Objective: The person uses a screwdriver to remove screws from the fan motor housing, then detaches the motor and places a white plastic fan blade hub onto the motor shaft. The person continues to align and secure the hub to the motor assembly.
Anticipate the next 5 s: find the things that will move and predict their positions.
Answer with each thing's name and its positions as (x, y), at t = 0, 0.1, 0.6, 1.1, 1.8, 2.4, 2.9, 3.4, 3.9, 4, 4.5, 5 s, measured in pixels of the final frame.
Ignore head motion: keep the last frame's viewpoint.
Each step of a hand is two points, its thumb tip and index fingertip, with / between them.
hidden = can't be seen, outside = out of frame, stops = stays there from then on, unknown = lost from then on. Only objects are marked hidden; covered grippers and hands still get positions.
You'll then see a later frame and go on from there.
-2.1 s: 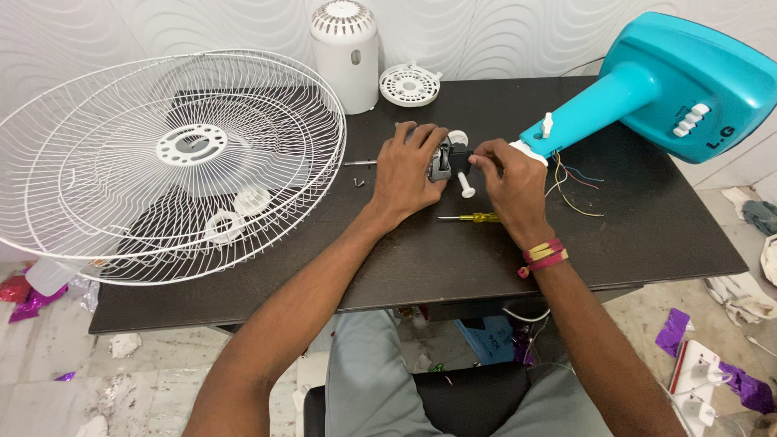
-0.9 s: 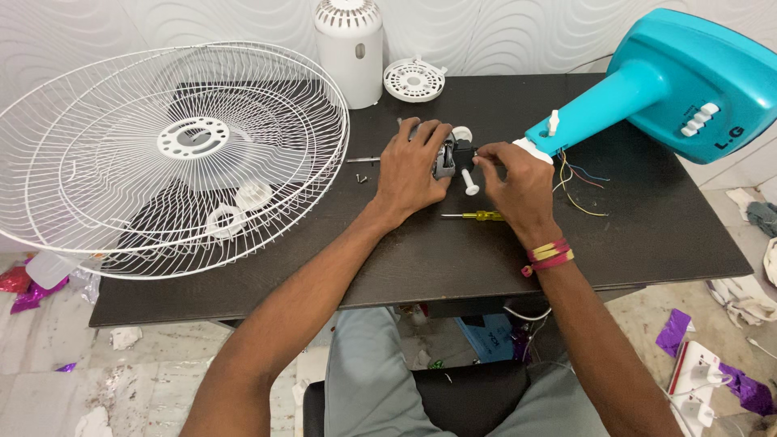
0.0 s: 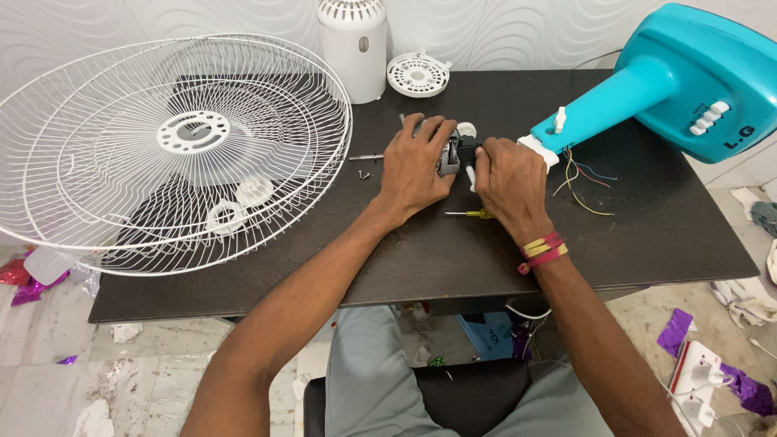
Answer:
small metal screw: hidden hidden hidden (479, 151) (480, 154) (480, 159) (476, 161) (475, 163) (472, 166) (473, 165) (472, 161) (469, 159)
left hand: (449, 171)/(451, 124) (450, 171)/(451, 124) (449, 173)/(451, 123) (451, 171)/(451, 124) (459, 175)/(453, 126) (454, 173)/(450, 133) (467, 168)/(458, 143) (466, 170)/(457, 145) (465, 170)/(450, 140) (463, 169)/(451, 141) (463, 166)/(450, 139) (463, 160)/(449, 135)
right hand: (481, 149)/(489, 167) (481, 147)/(489, 169) (484, 140)/(488, 167) (476, 158)/(484, 138) (478, 163)/(485, 153) (480, 169)/(482, 150) (478, 172)/(479, 155) (476, 173)/(479, 151) (474, 171)/(475, 155) (474, 169)/(478, 150) (475, 164)/(480, 158) (474, 161)/(476, 161)

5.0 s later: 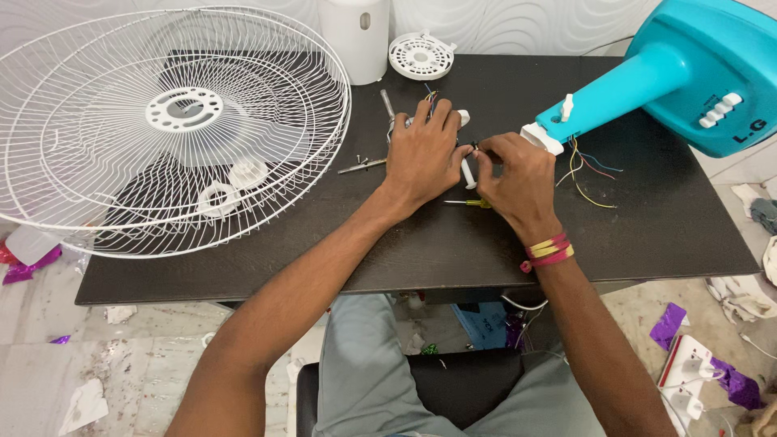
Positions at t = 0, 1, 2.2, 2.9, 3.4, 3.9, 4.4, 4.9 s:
right hand: (480, 151)/(481, 150) (481, 142)/(472, 165) (482, 140)/(478, 148) (473, 147)/(479, 143) (480, 141)/(478, 151) (483, 141)/(478, 164) (475, 146)/(488, 144) (475, 146)/(483, 151)

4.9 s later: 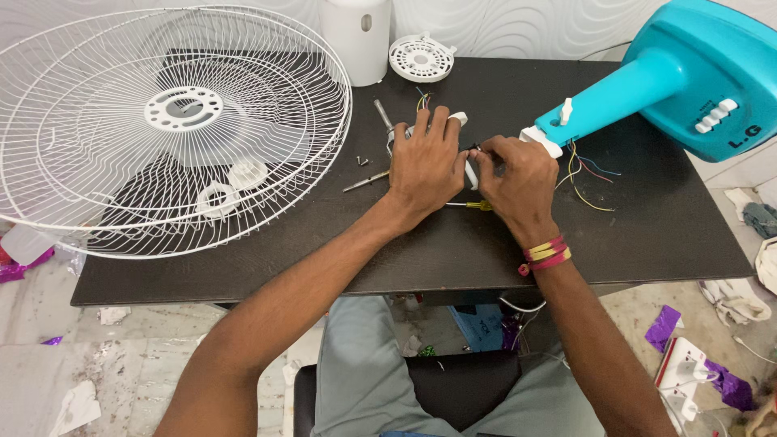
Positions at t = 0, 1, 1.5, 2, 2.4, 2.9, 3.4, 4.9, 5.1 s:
grey fan motor with black gearbox and white knob: (442, 151) (444, 149) (446, 152) (444, 156) (444, 157) (445, 157) (444, 157) (426, 145) (424, 145)
left hand: (464, 154)/(455, 122) (464, 157)/(452, 133) (462, 150)/(457, 132) (463, 153)/(457, 137) (464, 161)/(457, 136) (467, 171)/(459, 139) (471, 169)/(459, 139) (451, 131)/(430, 118) (450, 130)/(430, 118)
right hand: (475, 148)/(483, 154) (475, 151)/(490, 143) (470, 165)/(477, 150) (475, 167)/(485, 158) (478, 163)/(491, 156) (478, 166)/(494, 156) (486, 154)/(496, 152) (500, 146)/(499, 141) (487, 154)/(485, 145)

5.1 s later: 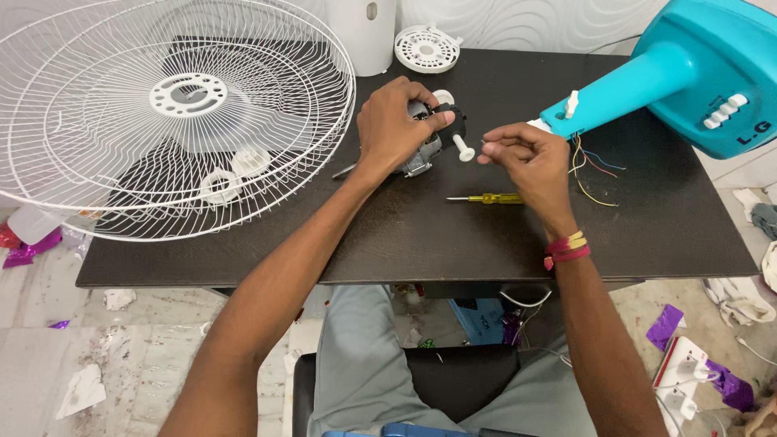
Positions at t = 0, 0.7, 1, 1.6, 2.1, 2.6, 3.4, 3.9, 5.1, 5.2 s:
right hand: (489, 146)/(487, 138) (451, 147)/(477, 131) (451, 146)/(477, 132) (452, 140)/(473, 128) (448, 142)/(465, 125) (451, 143)/(470, 131) (451, 143)/(469, 127) (451, 144)/(471, 132) (455, 139)/(456, 135) (454, 141)/(458, 141)

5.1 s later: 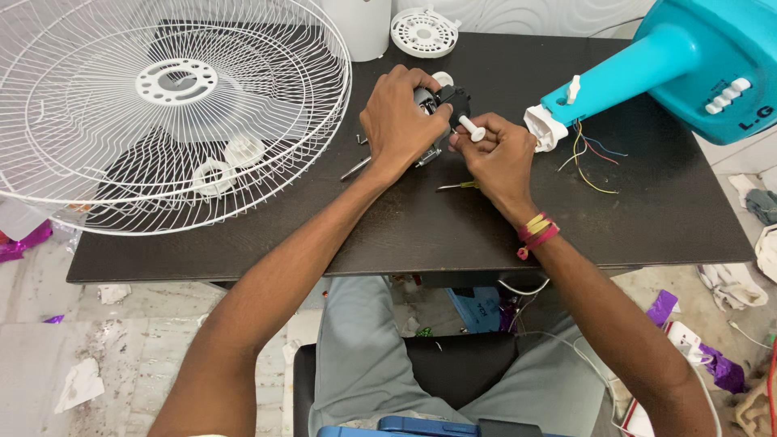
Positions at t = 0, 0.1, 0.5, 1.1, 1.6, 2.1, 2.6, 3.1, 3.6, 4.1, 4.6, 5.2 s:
yellow-handled screwdriver: (470, 185) (470, 185) (470, 185) (470, 185) (470, 185) (470, 185) (470, 185) (470, 185) (482, 182) (486, 152) stops
right hand: (458, 130)/(459, 126) (456, 132)/(461, 132) (456, 133)/(460, 140) (456, 136)/(464, 146) (457, 135)/(464, 139) (456, 127)/(453, 144) (459, 134)/(459, 136) (454, 131)/(457, 148) (481, 193)/(482, 177) (490, 157)/(494, 145) stops

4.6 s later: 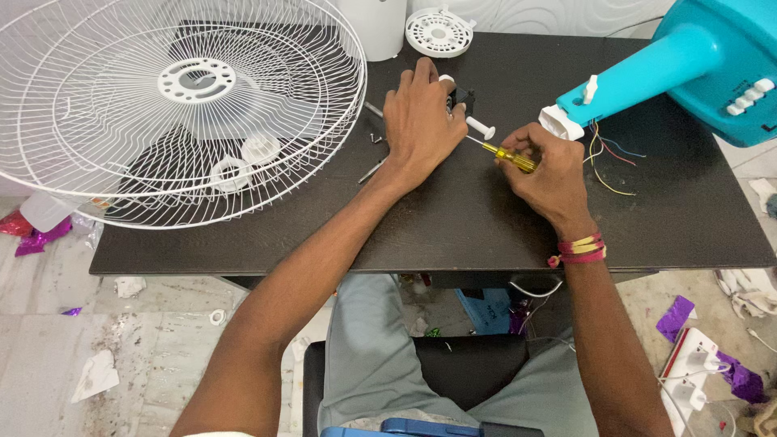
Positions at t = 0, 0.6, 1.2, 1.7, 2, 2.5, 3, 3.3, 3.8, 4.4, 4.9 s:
left hand: (460, 111)/(448, 91) (458, 111)/(448, 92) (459, 110)/(449, 91) (459, 111)/(449, 91) (461, 110)/(448, 90) (458, 109)/(448, 90) (458, 110)/(446, 90) (457, 109)/(446, 90) (460, 107)/(446, 82) (460, 122)/(446, 90) (458, 130)/(455, 90)
right hand: (497, 156)/(508, 144) (500, 157)/(509, 145) (498, 156)/(506, 144) (496, 156)/(506, 146) (491, 157)/(503, 151) (493, 151)/(504, 149) (491, 147)/(501, 149) (489, 147)/(503, 149) (490, 151)/(503, 150) (487, 158)/(497, 152) (489, 155)/(497, 164)

